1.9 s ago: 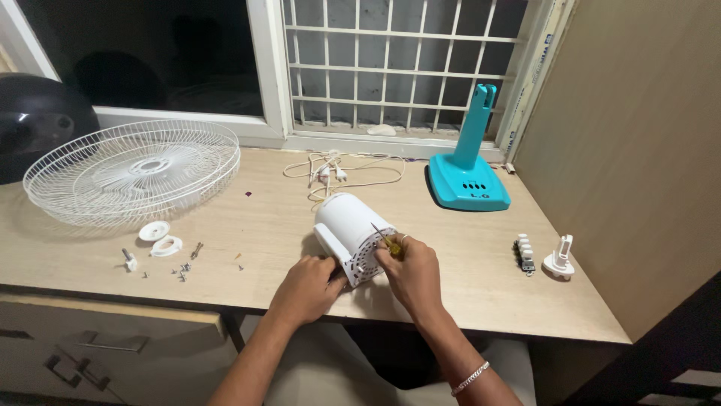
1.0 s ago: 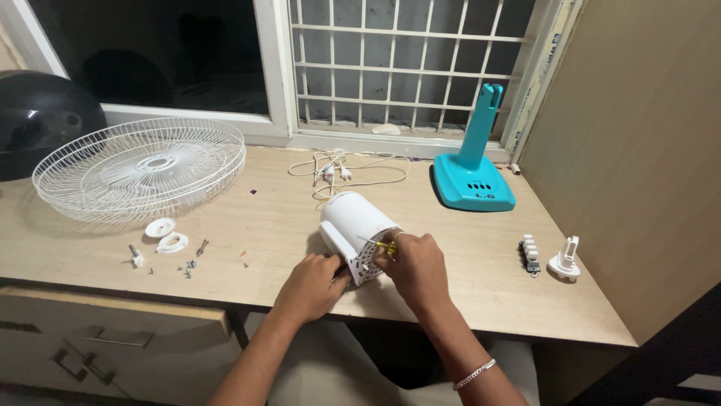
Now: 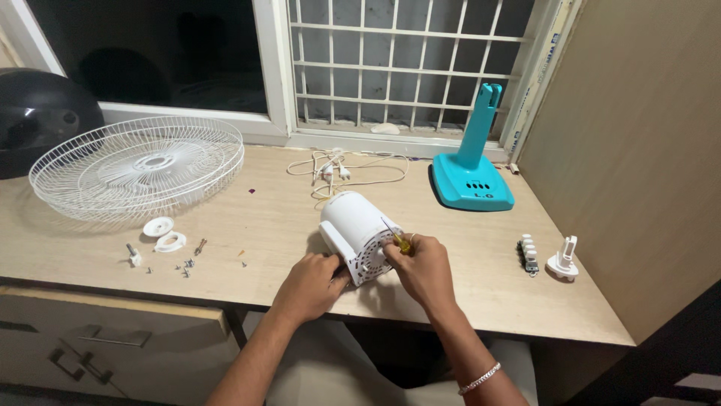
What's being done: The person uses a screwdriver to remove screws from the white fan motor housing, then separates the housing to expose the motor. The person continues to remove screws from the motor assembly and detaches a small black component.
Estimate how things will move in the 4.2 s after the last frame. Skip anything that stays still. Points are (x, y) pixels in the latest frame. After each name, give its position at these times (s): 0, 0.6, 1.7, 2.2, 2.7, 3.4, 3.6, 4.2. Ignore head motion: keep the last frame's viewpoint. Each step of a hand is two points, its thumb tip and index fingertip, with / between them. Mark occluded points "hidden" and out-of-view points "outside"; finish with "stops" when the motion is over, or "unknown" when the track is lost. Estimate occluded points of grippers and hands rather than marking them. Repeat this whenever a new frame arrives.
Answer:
white fan motor housing: (357, 230) (357, 231) (359, 232) (355, 222) (352, 219) stops
white perforated motor cover: (375, 255) (375, 256) (380, 257) (373, 244) (369, 240) (369, 240) (368, 239) (369, 233)
yellow-handled screwdriver: (399, 238) (400, 237) (432, 248) (446, 269) (426, 270) (377, 276) (360, 277) (342, 264)
small metal screw: hidden hidden hidden (413, 270) (394, 272) hidden hidden hidden
left hand: (350, 274)/(342, 270) (348, 275)/(339, 273) (351, 277)/(339, 271) (345, 265)/(327, 269) (335, 249)/(331, 246) (329, 284)/(328, 280) (263, 266)/(260, 261) (229, 269)/(223, 266)
right hand: (386, 243)/(389, 246) (382, 246)/(385, 249) (411, 253)/(413, 259) (419, 274)/(421, 279) (402, 278)/(399, 283) (356, 278)/(359, 282) (342, 282)/(347, 274) (334, 271)/(334, 255)

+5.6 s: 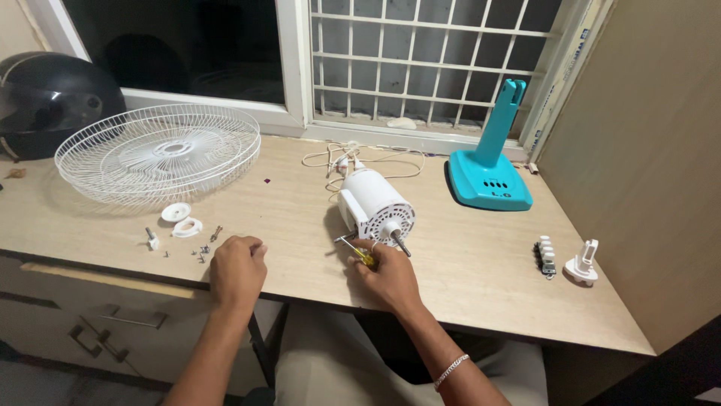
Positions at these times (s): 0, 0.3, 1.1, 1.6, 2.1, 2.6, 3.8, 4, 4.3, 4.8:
white fan motor housing: (374, 204) (374, 202) (371, 204) (368, 203) (369, 205) (368, 208) (402, 231) (402, 241) stops
white perforated motor cover: (389, 224) (388, 222) (386, 224) (384, 224) (383, 226) (385, 230) (414, 207) (404, 208) stops
yellow-handled screwdriver: (360, 254) (361, 253) (361, 253) (359, 254) (362, 260) (428, 243) (440, 182) (424, 175) (444, 170) (424, 267)
left hand: (264, 245)/(259, 243) (247, 240)/(254, 237) (226, 224)/(224, 221) (233, 232)/(236, 227) (262, 229)/(265, 224) (351, 256)/(343, 246) (377, 231)/(380, 202) (371, 231)/(383, 205) (327, 213)/(365, 200) (403, 263)/(361, 211)
right hand: (353, 261)/(353, 239) (353, 260)/(353, 241) (354, 260)/(353, 244) (351, 262)/(352, 246) (353, 268)/(357, 263) (410, 244)/(412, 250) (423, 179)/(441, 201) (403, 176)/(422, 191) (431, 167)/(430, 176) (413, 276)/(415, 265)

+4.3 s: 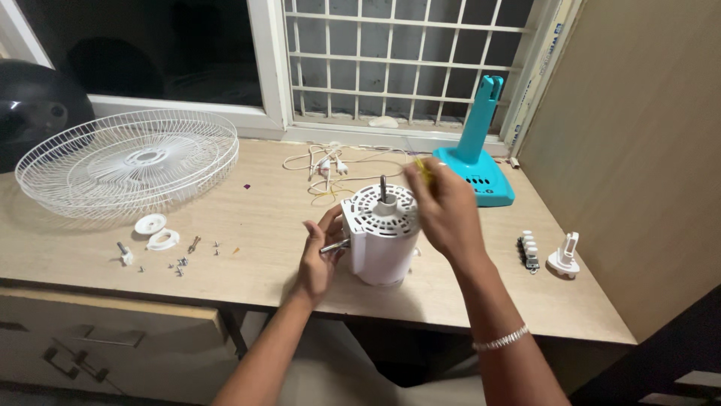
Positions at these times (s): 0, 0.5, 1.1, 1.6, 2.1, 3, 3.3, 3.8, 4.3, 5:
yellow-handled screwdriver: (422, 170) (406, 269) (398, 265) (405, 260) (420, 259) (412, 257) (412, 244) (419, 250) (415, 256) (410, 245)
left hand: (306, 218)/(345, 202) (385, 266)/(341, 214) (385, 262)/(367, 234) (383, 259)/(367, 235) (385, 264)/(368, 233) (387, 274)/(359, 223) (387, 277)/(360, 222) (385, 276)/(361, 222) (380, 268)/(358, 221) (384, 276)/(346, 215)
right hand: (409, 168)/(409, 177) (395, 279)/(398, 267) (384, 277)/(392, 277) (396, 263)/(407, 262) (403, 254)/(419, 250) (401, 263)/(403, 262) (401, 247)/(407, 247) (403, 249)/(408, 243) (408, 260)/(408, 265) (404, 250)/(405, 249)

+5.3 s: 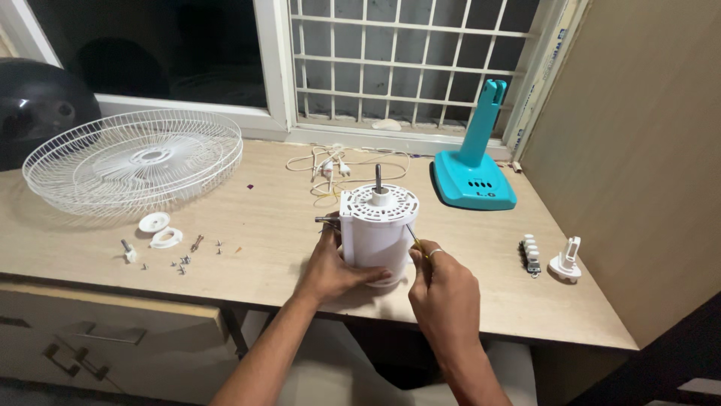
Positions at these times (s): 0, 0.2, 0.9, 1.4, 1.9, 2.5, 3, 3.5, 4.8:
left hand: (387, 278)/(346, 217) (385, 279)/(345, 224) (385, 275)/(343, 212) (386, 271)/(347, 214) (386, 275)/(352, 214) (388, 278)/(351, 216) (390, 277)/(353, 215) (390, 276)/(351, 217) (397, 280)/(337, 198)
right hand: (414, 253)/(417, 246) (420, 253)/(426, 246) (403, 260)/(405, 265) (410, 252)/(414, 245) (410, 242)/(416, 235) (408, 246)/(414, 235) (402, 256)/(407, 246) (416, 261)/(420, 246) (423, 244)/(424, 242)

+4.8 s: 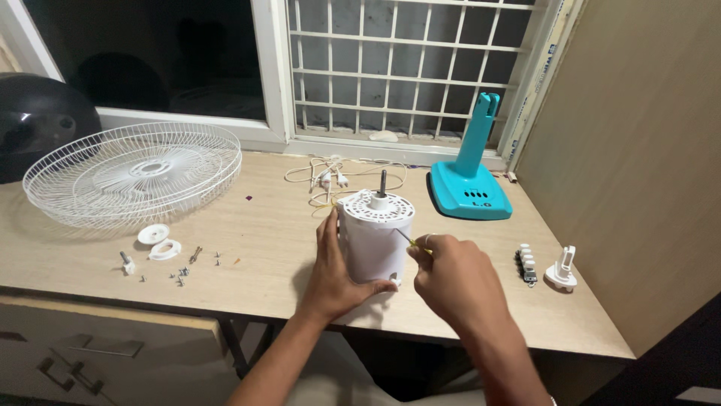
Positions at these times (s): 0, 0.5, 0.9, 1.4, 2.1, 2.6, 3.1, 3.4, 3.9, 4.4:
yellow-handled screwdriver: (416, 244) (409, 243) (409, 242) (412, 241) (421, 241) (409, 252) (411, 261) (411, 259) (415, 262) (425, 266)
left hand: (394, 291)/(333, 210) (389, 280)/(348, 218) (388, 279)/(349, 219) (388, 280)/(349, 219) (386, 276)/(338, 216) (385, 281)/(337, 216) (386, 278)/(337, 218) (385, 274)/(336, 217) (383, 277)/(338, 215) (384, 279)/(341, 217)
right hand: (418, 254)/(419, 252) (403, 248)/(409, 245) (406, 256)/(405, 226) (412, 256)/(412, 230) (414, 245)/(419, 229) (403, 256)/(406, 241) (401, 256)/(403, 239) (402, 256)/(406, 238) (404, 255)/(407, 239) (413, 259)/(413, 243)

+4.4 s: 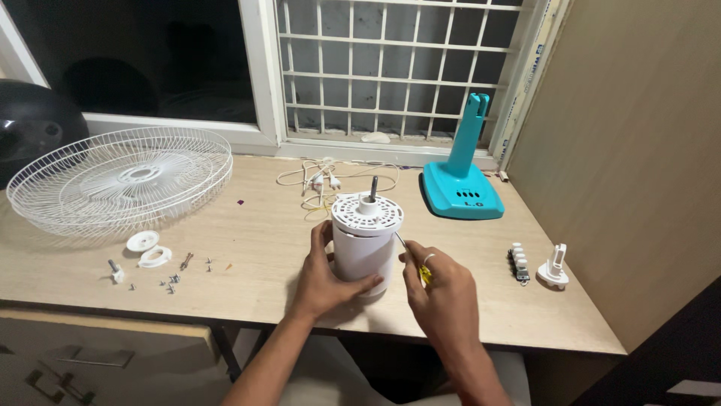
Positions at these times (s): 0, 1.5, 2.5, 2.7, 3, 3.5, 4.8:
white perforated motor cover: (367, 212) (362, 211) (369, 209) (367, 205) (366, 206) (367, 206) (406, 261)
yellow-handled screwdriver: (419, 266) (411, 257) (419, 259) (435, 260) (432, 275) (456, 293) (456, 293)
left hand: (379, 280)/(335, 219) (377, 281)/(336, 219) (380, 284)/(340, 220) (379, 281)/(337, 219) (378, 281)/(339, 219) (378, 282)/(338, 220) (330, 271)/(353, 220)
right hand: (407, 259)/(406, 244) (401, 265)/(400, 238) (411, 253)/(415, 255) (427, 257)/(427, 259) (428, 278)/(428, 269) (427, 247)/(436, 237) (418, 244)/(404, 235)

